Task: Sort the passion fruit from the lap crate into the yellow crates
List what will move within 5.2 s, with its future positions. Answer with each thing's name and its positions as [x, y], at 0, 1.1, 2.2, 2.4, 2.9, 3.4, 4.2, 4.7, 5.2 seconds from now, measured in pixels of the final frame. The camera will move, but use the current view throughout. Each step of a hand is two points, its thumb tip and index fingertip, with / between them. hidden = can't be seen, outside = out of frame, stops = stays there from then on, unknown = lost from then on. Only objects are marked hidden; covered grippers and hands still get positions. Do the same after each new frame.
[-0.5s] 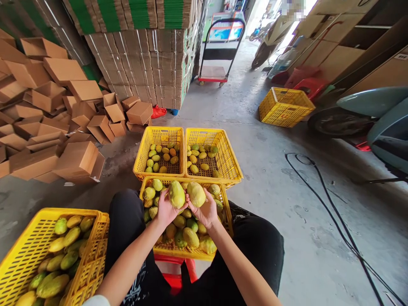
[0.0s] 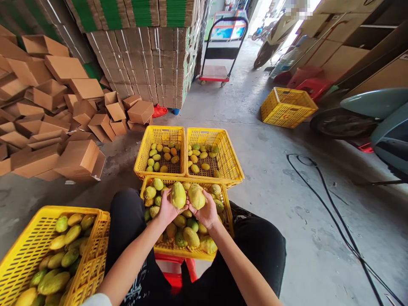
left hand: [173, 188]/[184, 190] [169, 188]/[178, 185] [176, 188]/[182, 186] [176, 188]/[182, 186] [175, 189]/[180, 185] [172, 187]/[183, 185] stops
right hand: [202, 190]/[191, 189] [202, 190]/[194, 186] [203, 188]/[200, 180] [203, 189]/[202, 179] [206, 189]/[198, 186] [208, 190]/[195, 185] [209, 188]/[197, 185] stops

